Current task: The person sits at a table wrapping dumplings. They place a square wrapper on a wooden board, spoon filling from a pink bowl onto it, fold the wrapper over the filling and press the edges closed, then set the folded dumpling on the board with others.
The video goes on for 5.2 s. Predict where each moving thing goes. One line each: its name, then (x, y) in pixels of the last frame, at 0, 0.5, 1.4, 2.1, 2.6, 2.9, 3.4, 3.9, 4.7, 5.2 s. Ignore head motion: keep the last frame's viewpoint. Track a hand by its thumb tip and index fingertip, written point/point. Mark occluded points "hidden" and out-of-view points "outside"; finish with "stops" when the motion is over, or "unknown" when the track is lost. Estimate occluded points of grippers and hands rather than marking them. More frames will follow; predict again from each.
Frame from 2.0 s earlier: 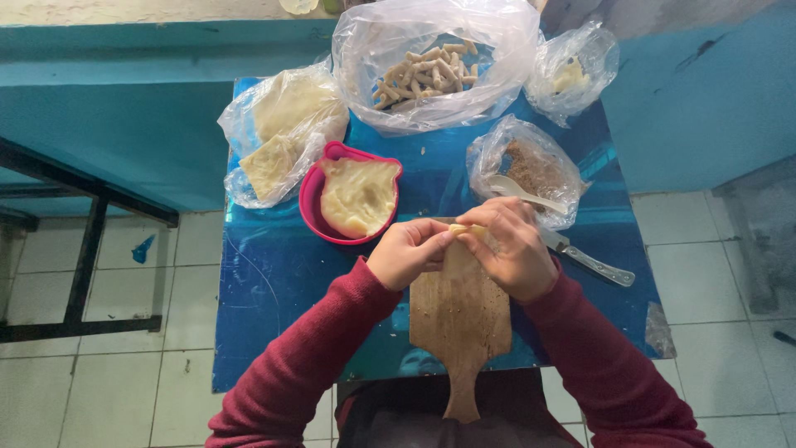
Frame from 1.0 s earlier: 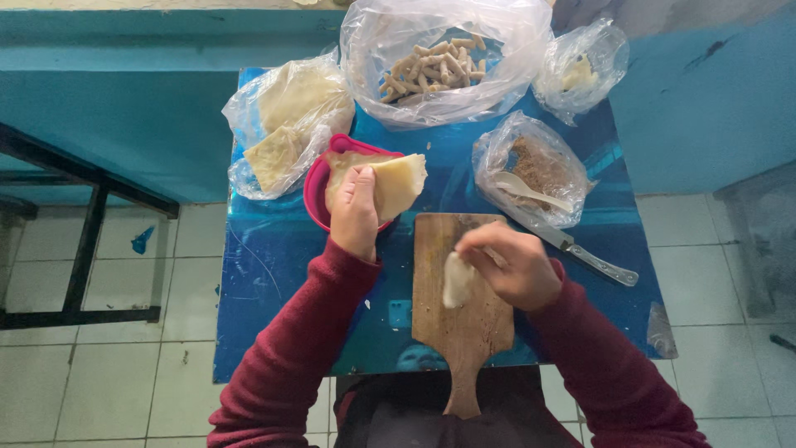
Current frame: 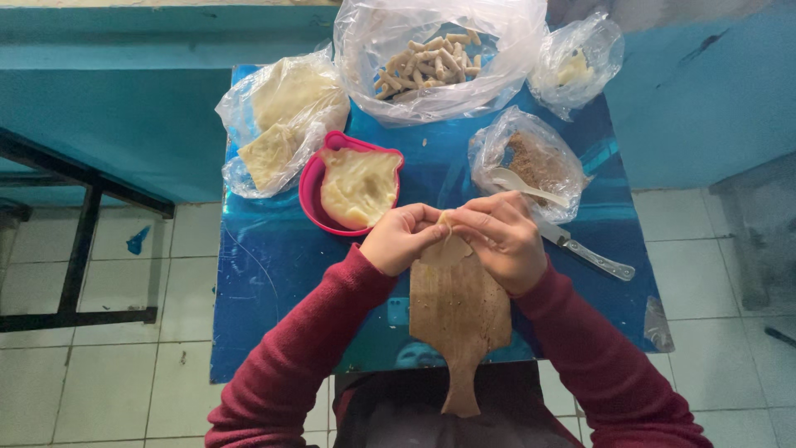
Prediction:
small stack of square wrappers: (443, 231) (438, 239) (426, 276) (424, 279) (420, 271) (422, 258) (436, 227) (459, 231) (456, 285) (425, 307)
thin square dough wrapper: hidden hidden (460, 261) (457, 239) stops
left hand: (444, 228)/(451, 222) (446, 233)/(445, 228) (453, 261)/(440, 257) (449, 244)/(431, 231) (443, 232)/(423, 226) (433, 224)/(424, 220) (431, 225)/(436, 192) (451, 255)/(443, 182) (451, 281)/(461, 280) (450, 260)/(447, 240)
right hand: (458, 231)/(454, 213) (460, 240)/(445, 227) (458, 255)/(447, 245) (464, 238)/(465, 218) (465, 237)/(470, 211) (467, 241)/(473, 213) (466, 248)/(472, 237) (468, 257)/(470, 242) (471, 303)/(467, 287) (468, 250)/(470, 235)

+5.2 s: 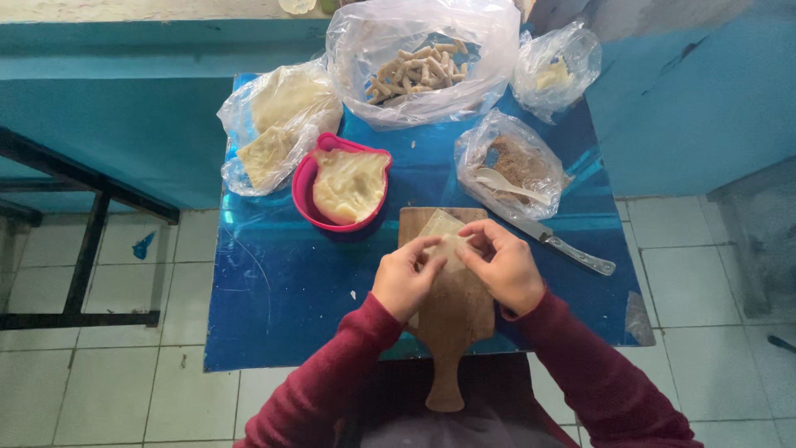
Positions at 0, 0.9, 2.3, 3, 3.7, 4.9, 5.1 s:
small stack of square wrappers: (418, 307) (435, 266) (443, 279) (435, 322) hidden (434, 323) (431, 339)
thin square dough wrapper: hidden hidden hidden (458, 284) (445, 254) (448, 248) (448, 248)
thin square dough wrapper: hidden hidden hidden hidden hidden (455, 275) (462, 291)
left hand: (442, 261)/(440, 242) (422, 265)/(412, 228) (432, 282)/(423, 256) (450, 293)/(455, 273) (420, 262)/(408, 237) (443, 284)/(458, 288) (450, 300)/(460, 286)
right hand: (460, 252)/(463, 237) (443, 283)/(446, 272) (465, 288)/(460, 283) (478, 281)/(472, 256) (460, 258)/(466, 233) (453, 330)/(460, 296) (475, 288)/(479, 251)

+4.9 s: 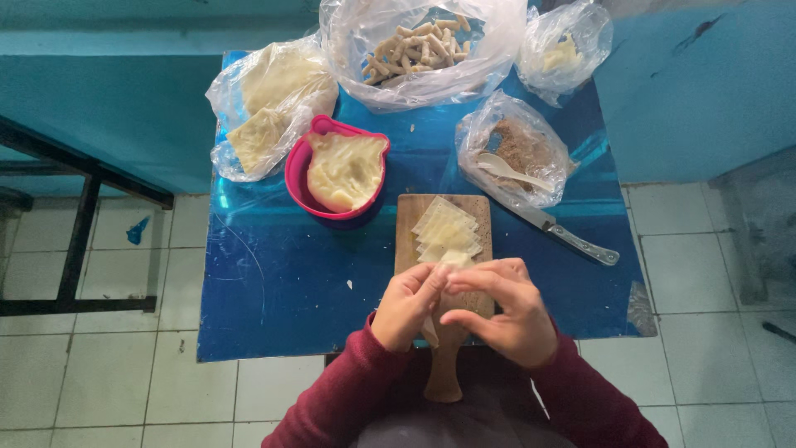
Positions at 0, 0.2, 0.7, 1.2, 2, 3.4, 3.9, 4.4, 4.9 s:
small stack of square wrappers: (432, 311) (429, 327) (427, 302) (425, 274) (449, 279) (428, 298) (428, 284) (427, 269) (402, 310)
thin square dough wrapper: (454, 264) (461, 280) (450, 252) (453, 248) (453, 248) hidden hidden hidden hidden
left hand: (442, 272)/(457, 276) (448, 288)/(459, 274) (444, 268)/(437, 245) (414, 273)/(391, 222) (445, 285)/(442, 279) (445, 287)/(439, 280) (421, 264)/(413, 244) (417, 270)/(409, 226) (383, 260)/(396, 238)
right hand: (452, 319)/(459, 284) (475, 277)/(479, 239) (457, 257)/(463, 231) (442, 290)/(450, 280) (461, 287)/(457, 279) (468, 282)/(472, 259) (461, 272)/(467, 246) (446, 287)/(457, 275) (509, 258)/(505, 250)

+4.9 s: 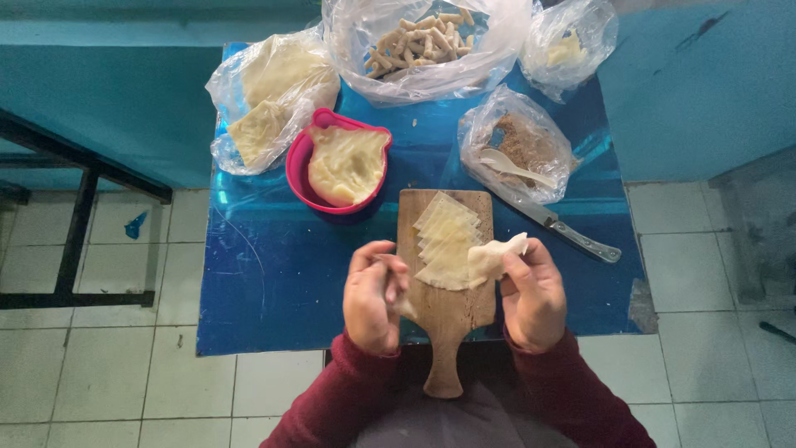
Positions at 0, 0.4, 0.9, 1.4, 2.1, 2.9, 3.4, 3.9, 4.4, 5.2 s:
small stack of square wrappers: (402, 306) (408, 298) (417, 288) (427, 276) hidden hidden hidden hidden hidden hidden
thin square dough wrapper: (494, 256) (459, 300) (453, 270) (456, 269) hidden hidden hidden hidden hidden hidden
left hand: (383, 256)/(396, 235) (452, 297)/(466, 288) (446, 277)/(435, 253) (419, 267)/(405, 217) (445, 285)/(437, 246) (399, 255)/(364, 222) (388, 247)/(355, 217) (439, 267)/(429, 221) stops
right hand: (510, 255)/(506, 246) (479, 298)/(482, 270) (470, 274)/(476, 247) (447, 312)/(453, 264) (467, 285)/(469, 275) (384, 165)/(347, 144) (386, 168)/(359, 171) (500, 267)/(459, 264) (512, 268)/(465, 258) (485, 184)/(448, 172)

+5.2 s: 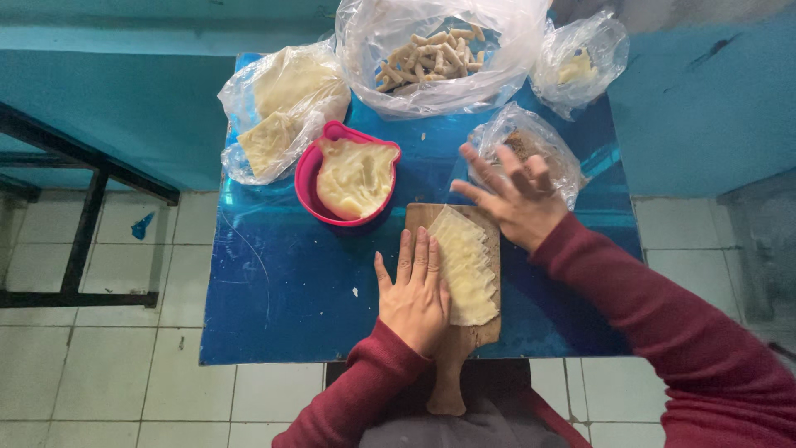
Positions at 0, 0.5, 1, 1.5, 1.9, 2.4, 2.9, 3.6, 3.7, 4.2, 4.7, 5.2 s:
left hand: (442, 283)/(430, 236) (441, 282)/(429, 236) (440, 279)/(429, 235) (440, 277)/(423, 233) (440, 276)/(422, 231) (441, 277)/(421, 232) (441, 274)/(423, 231) (438, 276)/(420, 231) (437, 275)/(419, 231) (436, 272)/(420, 228) (426, 277)/(415, 253) (434, 297)/(420, 295)
right hand: (492, 197)/(455, 184) (513, 233)/(470, 223) (481, 229)/(448, 214) (472, 235)/(440, 214) (504, 255)/(467, 232) (513, 287)/(469, 263) (515, 280)/(463, 264) (507, 248)/(460, 230) (518, 250)/(465, 233) (563, 186)/(562, 174) (542, 175)/(547, 173) (543, 173)/(539, 163)

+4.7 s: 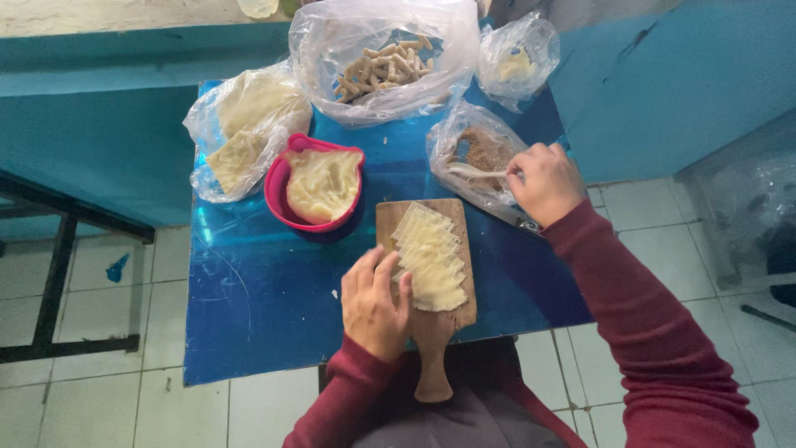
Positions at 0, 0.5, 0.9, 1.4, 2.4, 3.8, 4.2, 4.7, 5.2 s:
white plastic spoon: (479, 173) (479, 165) (485, 166) (507, 184) (462, 298) (492, 183) stops
left hand: (406, 278)/(393, 255) (416, 296)/(403, 295) (420, 295)/(413, 296) (421, 294)/(411, 279) (422, 296)/(413, 269) (436, 299)/(437, 278) (434, 302)/(435, 284) (430, 316)/(436, 298) (433, 303)/(432, 299)
right hand: (503, 167)/(507, 165) (503, 165)/(499, 157) (507, 151)/(500, 154) (552, 185)/(542, 186) (519, 322)/(500, 310) (462, 303)/(469, 298) (459, 297)/(464, 284) (465, 313)/(449, 299) (449, 302)/(451, 296)

